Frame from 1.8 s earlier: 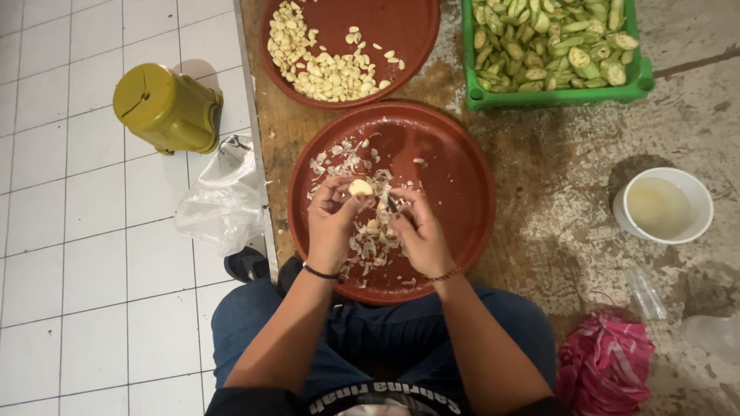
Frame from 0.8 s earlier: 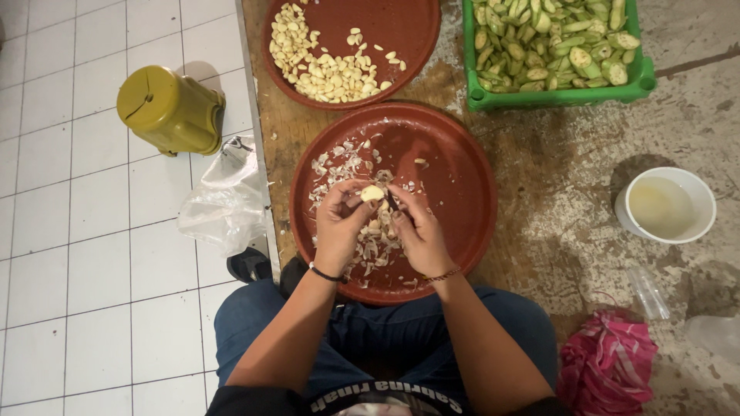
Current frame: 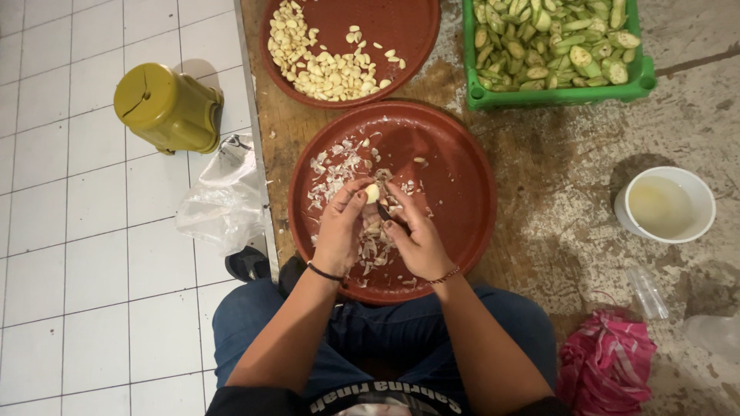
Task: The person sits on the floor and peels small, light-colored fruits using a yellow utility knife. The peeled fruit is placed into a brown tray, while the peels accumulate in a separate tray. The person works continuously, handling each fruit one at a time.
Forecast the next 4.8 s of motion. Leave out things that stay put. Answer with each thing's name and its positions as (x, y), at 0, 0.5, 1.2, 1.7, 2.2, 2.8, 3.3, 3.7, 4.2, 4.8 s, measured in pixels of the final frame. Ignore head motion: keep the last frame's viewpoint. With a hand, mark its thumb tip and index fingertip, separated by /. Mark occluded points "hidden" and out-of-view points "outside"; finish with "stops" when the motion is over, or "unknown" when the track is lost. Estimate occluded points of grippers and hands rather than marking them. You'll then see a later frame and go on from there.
yellow and black utility knife: (390, 217) (387, 211) (415, 227) (404, 214) (414, 194) (437, 167) (456, 164) (452, 177) (453, 178) (422, 226)
pale garlic clove: (371, 193) (377, 196) (370, 183) (390, 193) (398, 175) (420, 151) (410, 157) (403, 112) hidden hidden
left hand: (362, 194)/(369, 182) (368, 198)/(374, 190) (361, 183)/(371, 174) (382, 194)/(386, 186) (390, 174)/(394, 165) (409, 152)/(415, 143) (405, 155)/(408, 151) (401, 85)/(412, 101) (371, 147)/(385, 159) (361, 279)/(361, 258)
right hand: (387, 226)/(389, 182) (386, 220)/(385, 184) (408, 197)/(408, 163) (402, 221)/(400, 188) (412, 199)/(410, 165) (436, 175)/(431, 145) (453, 170)/(446, 155) (440, 173)/(443, 174) (437, 173)/(437, 176) (407, 221)/(405, 216)

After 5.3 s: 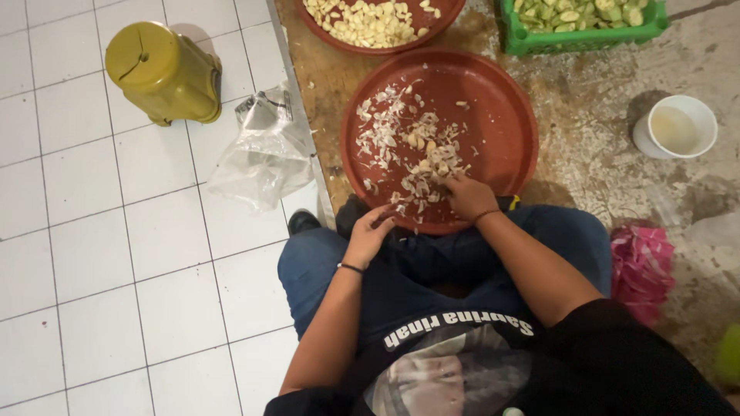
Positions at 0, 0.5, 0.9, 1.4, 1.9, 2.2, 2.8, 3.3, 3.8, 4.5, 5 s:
yellow and black utility knife: (504, 202) (505, 192) (508, 194) (456, 205) (452, 210) (443, 208) (429, 190) (392, 207) (389, 204) (398, 202) (400, 206)
left hand: (398, 216)/(397, 201) (393, 201)/(396, 191) (394, 199)/(398, 189) (396, 202)/(399, 188) (397, 198)/(402, 192) (391, 196)/(397, 192) (378, 191)/(384, 184) (374, 189)/(381, 181) (384, 192)/(391, 185) (383, 191)/(388, 183) (387, 197)/(392, 189)
right hand: (445, 190)/(432, 175) (432, 181)/(431, 168) (435, 184)/(437, 172) (390, 216)/(387, 201) (395, 208)/(393, 197) (395, 211)/(395, 196) (413, 190)/(415, 175) (389, 212)/(374, 188) (389, 208)/(380, 189) (393, 210)/(386, 187) (399, 212)/(387, 189)

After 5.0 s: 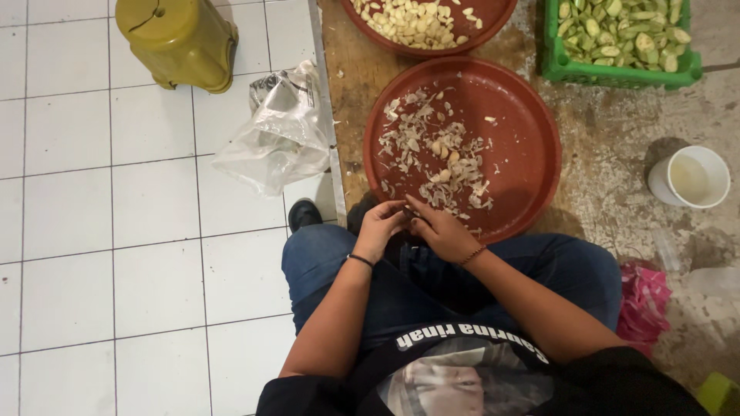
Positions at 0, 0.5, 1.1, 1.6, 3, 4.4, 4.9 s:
yellow and black utility knife: (419, 216) (416, 216) (423, 218) (415, 213) (497, 186) (498, 201) (497, 200)
pale garlic clove: hidden hidden (407, 209) (402, 209) (457, 173) (474, 183) (482, 187)
left hand: (408, 205)/(412, 197) (408, 207)/(410, 200) (404, 206)/(406, 201) (403, 207)/(405, 202) (452, 179)/(449, 169) (472, 195)/(474, 191) (481, 199)/(480, 194)
right hand: (417, 223)/(408, 197) (419, 221)/(409, 197) (419, 224)/(411, 195) (418, 221)/(407, 198) (497, 193)/(494, 163) (502, 208)/(489, 181) (497, 207)/(495, 191)

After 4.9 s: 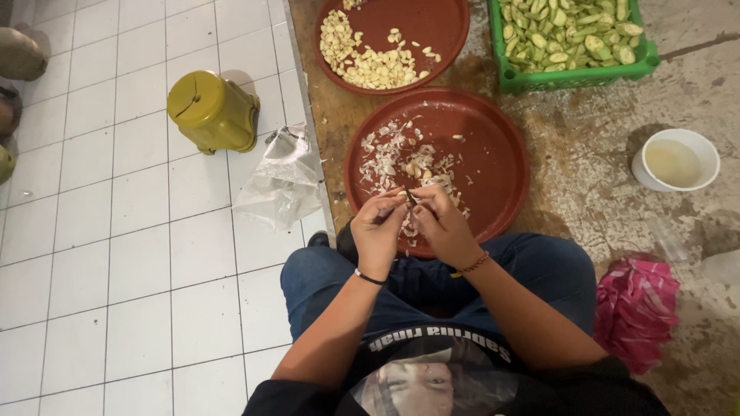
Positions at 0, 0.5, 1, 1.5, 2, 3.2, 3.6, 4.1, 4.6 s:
yellow and black utility knife: (416, 205) (419, 204) (442, 242) (433, 247) (431, 249) (426, 251) (455, 231) (462, 227) (437, 248)
pale garlic clove: (402, 195) (405, 197) (410, 205) (405, 198) (400, 202) (393, 204) (370, 200) (384, 205) (391, 208)
left hand: (404, 206)/(401, 201) (408, 210)/(406, 201) (397, 211)/(399, 205) (393, 198)/(401, 186) (409, 207)/(410, 185) (378, 198)/(387, 189) (368, 203)/(366, 192) (388, 212)/(383, 194) (396, 217)/(385, 200)
right hand: (418, 211)/(413, 197) (423, 208)/(417, 199) (437, 212)/(425, 210) (426, 209)/(419, 203) (425, 214)/(415, 211) (417, 219)/(407, 214) (445, 188)/(437, 180) (455, 183)/(444, 169) (419, 226)/(404, 195)

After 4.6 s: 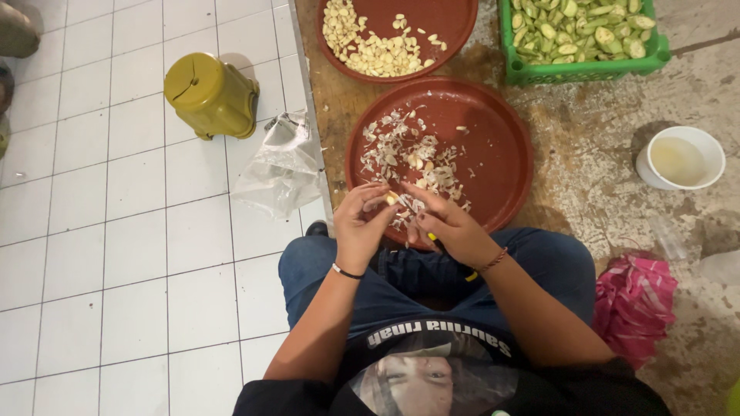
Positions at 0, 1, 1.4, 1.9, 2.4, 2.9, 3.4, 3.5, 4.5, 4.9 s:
yellow and black utility knife: (437, 242) (417, 216) (414, 213) (414, 213) (415, 213) (413, 213) (412, 214) (412, 214) (417, 216) (417, 216)

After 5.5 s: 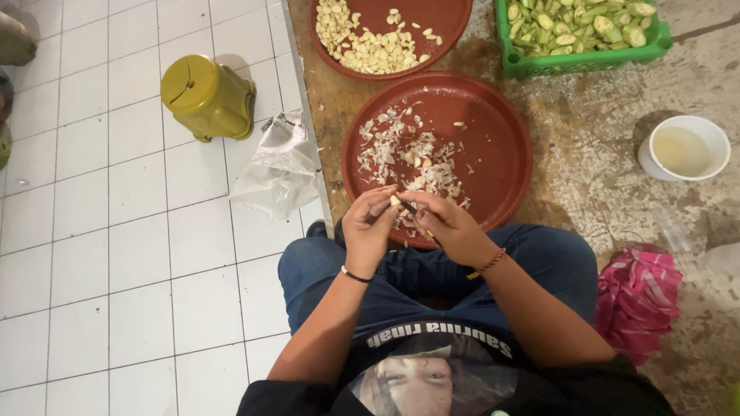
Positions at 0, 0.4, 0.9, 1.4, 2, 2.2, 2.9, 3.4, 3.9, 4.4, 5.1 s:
yellow and black utility knife: (429, 231) (436, 237) (426, 239) (430, 237) (433, 197) (420, 206) (415, 209) stops
right hand: (419, 216)/(401, 196) (422, 211)/(404, 193) (413, 219)/(399, 193) (417, 211)/(401, 192) (430, 202)/(423, 171) (421, 212)/(410, 181) (416, 216)/(401, 190) (419, 217)/(405, 187) (417, 215)/(402, 186) stops

